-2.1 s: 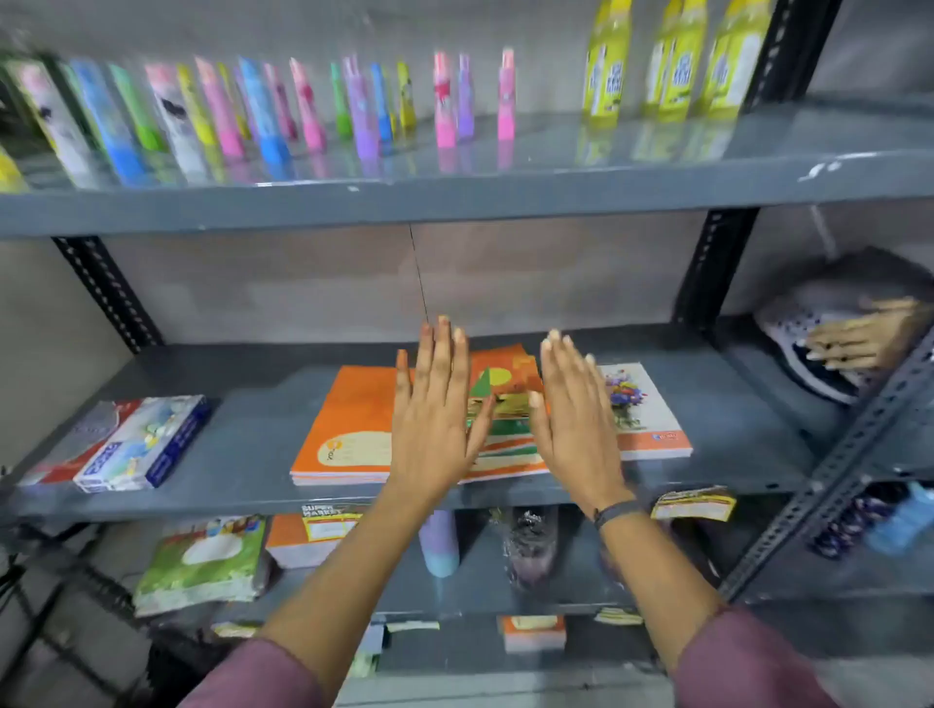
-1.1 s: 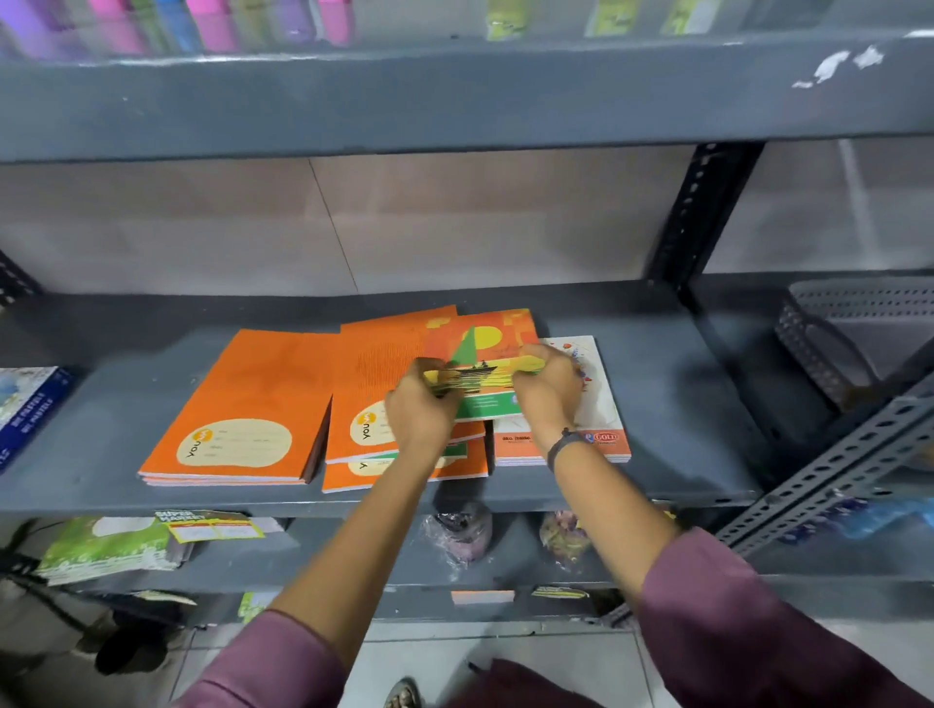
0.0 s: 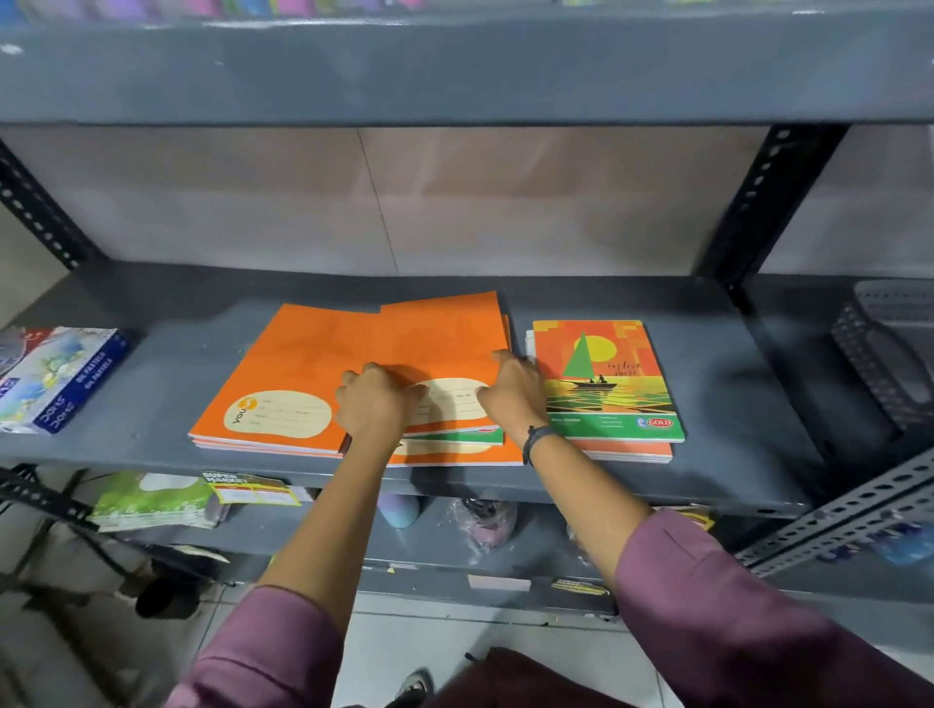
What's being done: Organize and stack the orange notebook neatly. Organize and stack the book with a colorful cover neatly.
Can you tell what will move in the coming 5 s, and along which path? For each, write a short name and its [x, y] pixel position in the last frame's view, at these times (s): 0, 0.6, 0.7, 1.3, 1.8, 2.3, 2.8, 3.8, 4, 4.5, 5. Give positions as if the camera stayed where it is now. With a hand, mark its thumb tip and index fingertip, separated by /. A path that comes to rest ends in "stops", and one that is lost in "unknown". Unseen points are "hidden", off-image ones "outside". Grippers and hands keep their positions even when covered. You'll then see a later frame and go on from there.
orange notebook: [442, 359] [375, 343] [324, 341] [280, 376] [280, 376] [280, 376] [280, 376] [280, 376] [280, 376] hidden hidden
sailboat cover book: [460, 435] [460, 435] [460, 435] [460, 435] [420, 378] [485, 348] [597, 378] stops
orange notebook: [455, 453] [455, 453] [455, 453] [455, 453] [455, 453] [455, 453] [455, 453] [444, 375] [404, 354] [289, 373] [288, 377]
left hand: [425, 385]/[378, 382] [308, 341]/[302, 341] [259, 344]/[253, 341] [336, 362]/[342, 337] [400, 384]/[406, 380] [433, 358]/[441, 336] [540, 387]/[546, 362] [377, 365]/[378, 342] [327, 347]/[329, 329] [211, 384]/[219, 369] [410, 400]/[411, 361]
right hand: [486, 390]/[494, 357] [432, 383]/[430, 337] [390, 384]/[381, 337] [431, 380]/[456, 357] [466, 394]/[486, 368] [524, 353]/[542, 333] [634, 382]/[647, 355] [466, 379]/[484, 354] [433, 360]/[461, 326] [334, 376]/[354, 342] [461, 398]/[483, 375]

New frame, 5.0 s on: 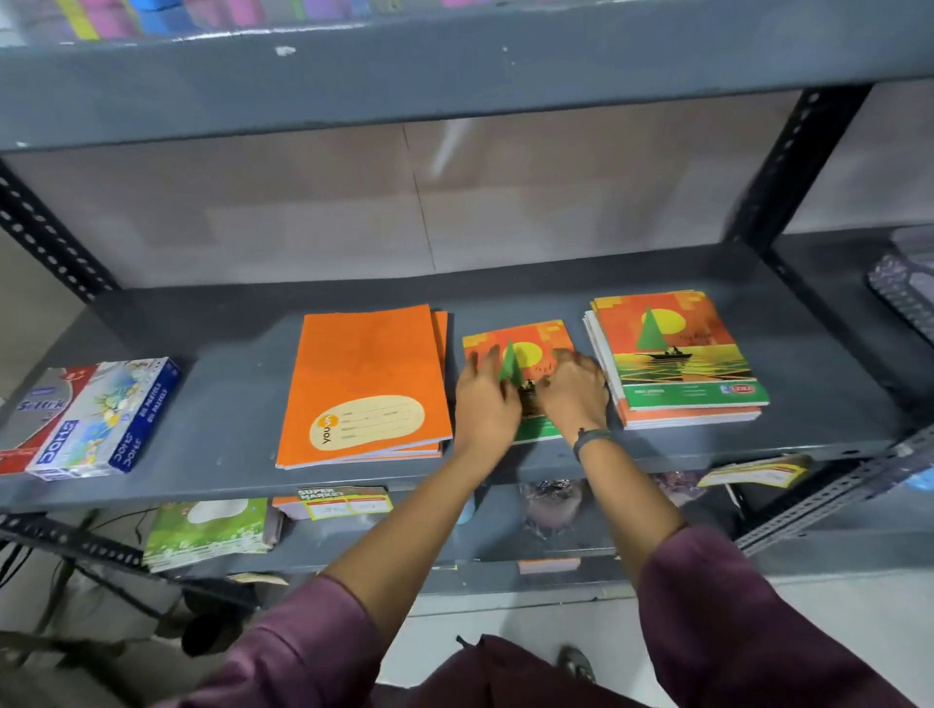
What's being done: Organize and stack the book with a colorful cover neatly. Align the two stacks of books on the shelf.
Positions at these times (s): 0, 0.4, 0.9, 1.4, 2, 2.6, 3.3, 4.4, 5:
sailboat cover book: [522, 377] [552, 373] [734, 303] [809, 330] hidden hidden hidden hidden hidden
left hand: [501, 390]/[491, 352] [495, 385]/[488, 367] [588, 328]/[592, 307] [611, 325]/[608, 330] [681, 426]/[618, 347] [676, 418]/[620, 355] [630, 382]/[583, 341] [336, 478]/[321, 399] [323, 469]/[306, 398]
right hand: [542, 383]/[555, 359] [534, 378]/[547, 347] [640, 306]/[655, 281] [724, 305]/[725, 312] [707, 400]/[709, 341] [716, 433]/[718, 382] [683, 390]/[720, 308] [392, 465]/[441, 386] [400, 462]/[437, 415]

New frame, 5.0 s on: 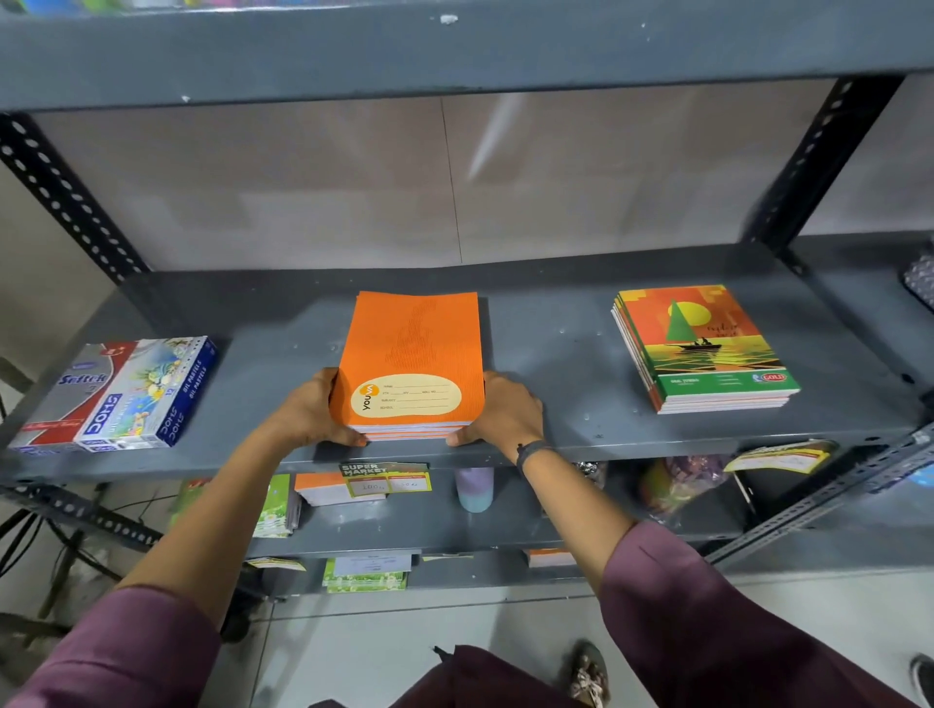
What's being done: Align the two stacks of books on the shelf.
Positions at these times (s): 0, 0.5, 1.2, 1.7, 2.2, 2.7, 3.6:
stack of colorful books: [702, 347] [702, 347] [702, 347] [702, 347] [702, 347] [691, 345] [643, 339]
stack of orange notebooks: [412, 362] [409, 361] [466, 354] [486, 351] stops
left hand: [368, 445]/[347, 378] [366, 444]/[344, 378] [428, 442]/[405, 375] [452, 435]/[424, 370] [496, 370]/[429, 330] [643, 361]/[615, 335] [609, 370]/[600, 357]
right hand: [442, 440]/[475, 397] [441, 447]/[473, 405] [507, 438]/[523, 397] [527, 437]/[540, 397] [534, 403]/[550, 368] [729, 344]/[767, 343] [688, 342]/[693, 360]

